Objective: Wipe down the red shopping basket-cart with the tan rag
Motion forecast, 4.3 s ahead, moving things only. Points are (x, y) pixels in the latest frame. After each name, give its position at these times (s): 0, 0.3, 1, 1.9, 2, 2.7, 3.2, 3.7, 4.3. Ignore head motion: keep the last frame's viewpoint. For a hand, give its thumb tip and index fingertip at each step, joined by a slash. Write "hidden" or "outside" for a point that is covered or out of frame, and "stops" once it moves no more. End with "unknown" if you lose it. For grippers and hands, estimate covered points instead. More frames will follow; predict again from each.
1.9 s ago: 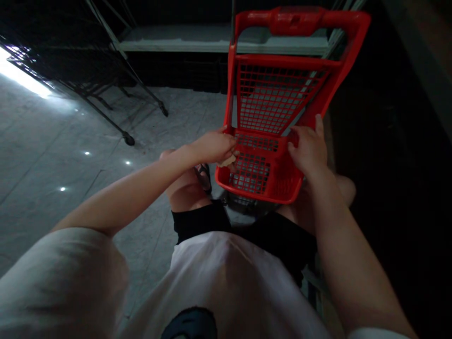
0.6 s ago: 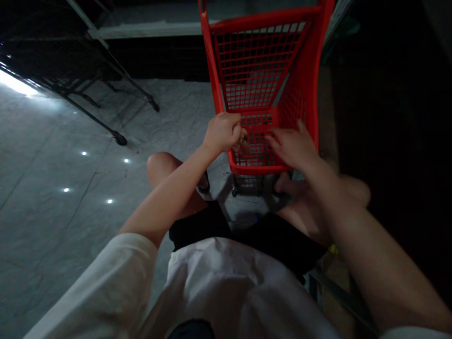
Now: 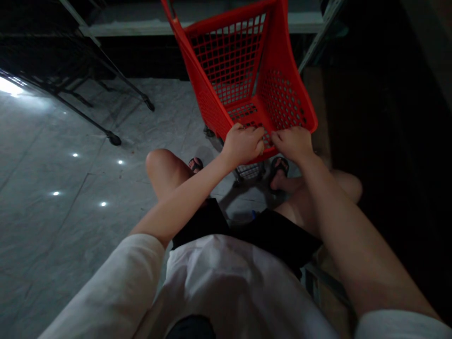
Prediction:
red shopping basket-cart: (249, 83) (246, 86) (237, 69) (234, 59) (233, 59) (228, 57) (222, 65) (213, 64) (209, 60)
tan rag: (266, 140) (237, 120) (239, 96) (244, 89) (244, 88) (228, 77) (197, 71) (239, 82) (229, 89)
left hand: (261, 140)/(259, 141) (226, 101)/(226, 105) (233, 77)/(235, 84) (248, 78)/(248, 84) (242, 78)/(243, 83) (223, 72)/(225, 71) (190, 61)/(199, 56) (234, 81)/(242, 60) (221, 77)/(221, 75)
right hand: (274, 134)/(276, 141) (268, 135)/(271, 140) (244, 107)/(250, 110) (250, 89)/(250, 102) (249, 89)/(252, 103) (257, 86)/(261, 99) (254, 88)/(260, 98) (243, 92)/(240, 73) (232, 100)/(229, 81)

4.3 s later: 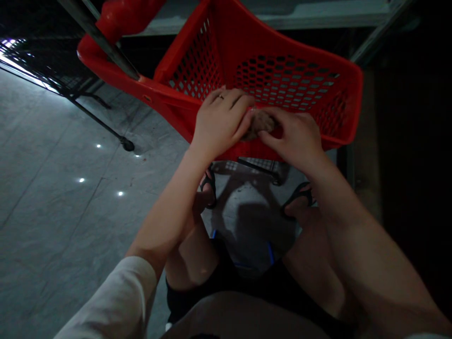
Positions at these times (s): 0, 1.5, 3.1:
red shopping basket-cart: (237, 83) (252, 80) (255, 82)
tan rag: (260, 122) (272, 120) (293, 123)
left hand: (252, 111)/(252, 104) (246, 95)/(237, 79) (276, 102)/(282, 94)
right hand: (262, 134)/(261, 109) (279, 125)/(276, 109) (294, 125)/(303, 121)

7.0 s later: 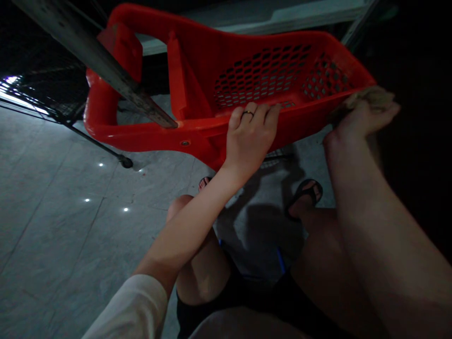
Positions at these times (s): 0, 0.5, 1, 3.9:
red shopping basket-cart: (237, 99) (238, 97) (230, 93) (224, 88)
tan rag: (366, 100) (300, 129) hidden (260, 138)
left hand: (273, 116)/(284, 110) (268, 118)/(279, 105) (239, 108)/(243, 106) (225, 112)/(232, 102)
right hand: (351, 108)/(372, 102) (300, 130)/(310, 122) unknown

